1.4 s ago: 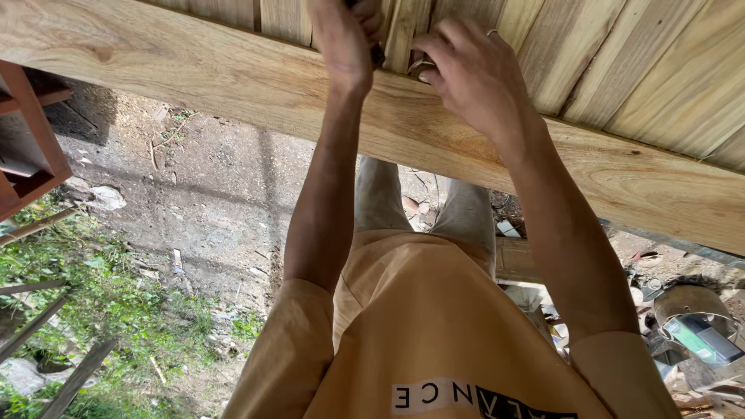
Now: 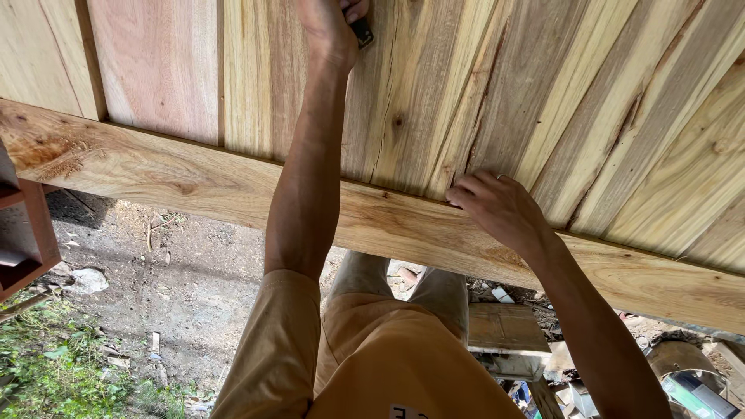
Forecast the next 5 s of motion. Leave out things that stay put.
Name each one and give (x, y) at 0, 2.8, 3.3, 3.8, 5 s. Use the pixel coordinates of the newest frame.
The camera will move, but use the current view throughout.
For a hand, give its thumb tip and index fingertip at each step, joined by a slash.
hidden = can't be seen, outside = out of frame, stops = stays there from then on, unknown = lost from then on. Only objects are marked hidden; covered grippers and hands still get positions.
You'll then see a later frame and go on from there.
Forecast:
wood chisel with a long handle: (357, 26) hidden outside (382, 8) (316, 23)
right hand: (475, 205)/(453, 191) (488, 69)/(510, 36) (487, 69)/(511, 35) (486, 70)/(509, 34) (409, 24)/(405, 28)

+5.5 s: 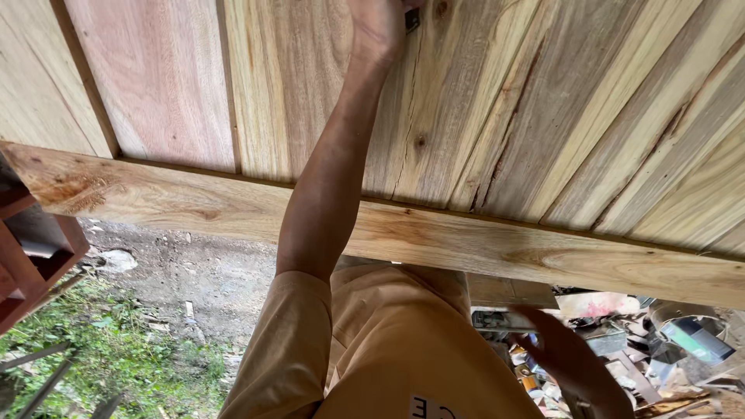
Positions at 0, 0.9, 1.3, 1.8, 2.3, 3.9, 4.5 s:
wood chisel with a long handle: (411, 16) (411, 35) (410, 46) (377, 56) (340, 67) hidden hidden
left hand: outside/(395, 7) outside/(385, 20) (354, 24)/(383, 53) (343, 72)/(382, 77) (330, 92)/(374, 82) (391, 68)/(410, 98) (435, 55)/(422, 69)
right hand: (518, 325)/(520, 304) (544, 324)/(543, 321) (551, 277)/(546, 266) (576, 104)/(618, 62) (567, 98)/(605, 58) (397, 86)/(402, 89) (439, 44)/(440, 49)

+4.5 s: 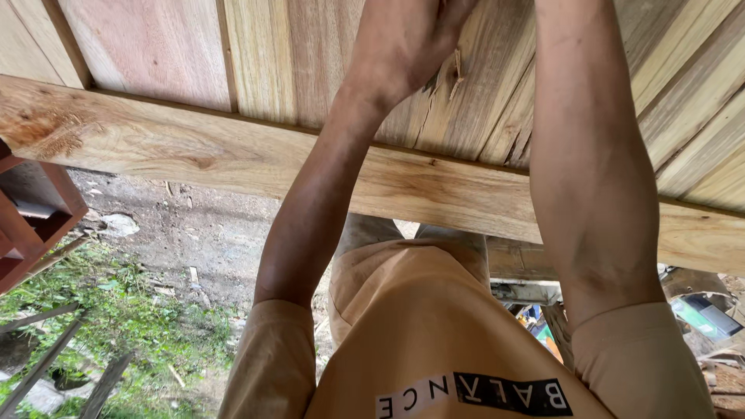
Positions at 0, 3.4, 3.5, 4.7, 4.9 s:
wood chisel with a long handle: hidden (380, 45) (279, 50) (402, 175) (405, 220)
left hand: outside/(454, 10) (384, 66)/(380, 75) (280, 60)/(291, 63) (388, 198)/(377, 194) (406, 230)/(401, 220)

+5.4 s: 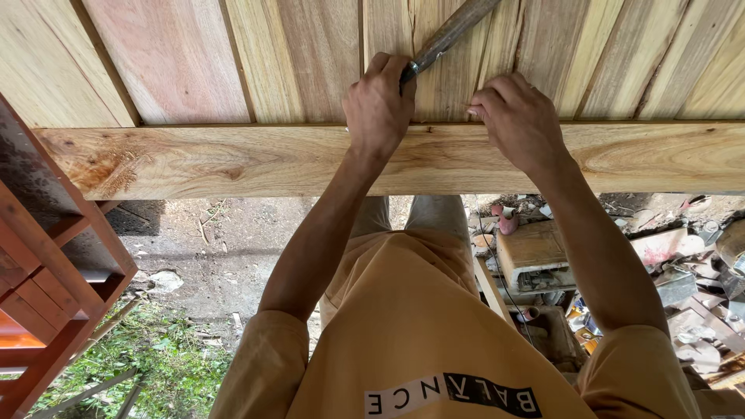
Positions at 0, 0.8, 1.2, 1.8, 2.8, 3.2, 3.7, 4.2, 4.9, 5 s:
wood chisel with a long handle: (428, 54) (425, 214) (386, 81) (413, 10) (450, 102) (444, 116) (447, 109) (442, 107) (435, 79) (453, 96)
left hand: (406, 76)/(403, 69) (409, 226)/(414, 214) (368, 105)/(362, 99) (419, 40)/(396, 27) (358, 24)/(354, 1) (357, 24)/(357, 3) (355, 26)/(358, 3) (360, 27)/(360, 4) (380, 38)/(365, 6) (395, 34)/outside
right hand: (469, 112)/(478, 103) (480, 221)/(458, 209) (437, 123)/(428, 120) (499, 235)/(479, 201) (452, 143)/(465, 113) (440, 149)/(454, 116) (445, 147)/(457, 116) (439, 148)/(451, 120) (430, 135)/(448, 102) (449, 136)/(466, 104)

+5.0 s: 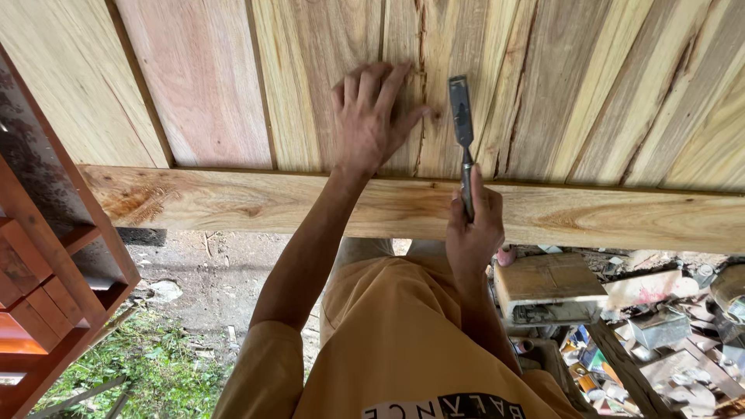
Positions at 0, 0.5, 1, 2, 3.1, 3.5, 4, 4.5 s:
wood chisel with a long handle: (467, 156) (536, 149) (570, 139) (606, 66) outside outside outside (667, 102)
left hand: (420, 97)/(402, 65) (431, 54)/(424, 40) (454, 143)/(458, 121) outside outside outside outside outside
right hand: (459, 190)/(479, 166) (513, 191)/(541, 165) (545, 175)/(578, 148) (598, 127)/(622, 85) outside outside outside (694, 103)/(632, 107)

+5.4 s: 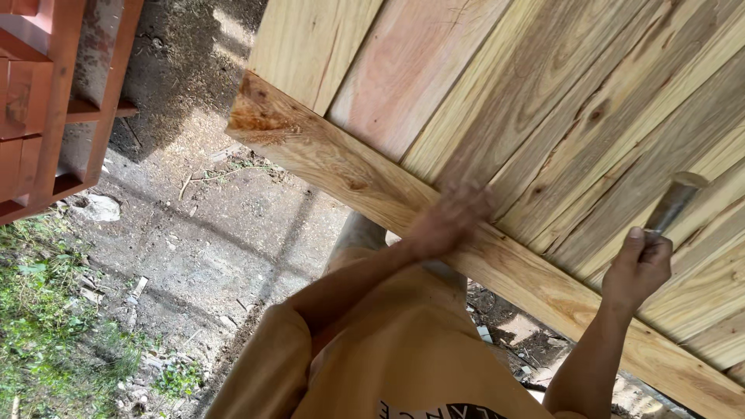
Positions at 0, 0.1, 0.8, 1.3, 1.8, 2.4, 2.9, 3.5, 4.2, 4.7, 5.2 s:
wood chisel with a long handle: (661, 219) (618, 221) (400, 230) (209, 1) outside outside (287, 3) (267, 24) (323, 49) (339, 45) (320, 52)
left hand: (468, 234)/(482, 212) (394, 171)/(393, 134) (208, 83)/(193, 44) (214, 8)/(239, 5) outside outside outside outside/(256, 13) (301, 2)/(310, 29) (318, 12)/(322, 28) (301, 20)/(308, 37)
right hand: (641, 232)/(635, 243) (596, 233)/(600, 242) (378, 230)/(394, 229) (359, 129)/(374, 115) (386, 132)/(394, 122) (384, 133)/(392, 123) (383, 130)/(391, 117) (336, 71)/(334, 49) (296, 226)/(303, 211) (387, 152)/(402, 140) (390, 154)/(404, 143)

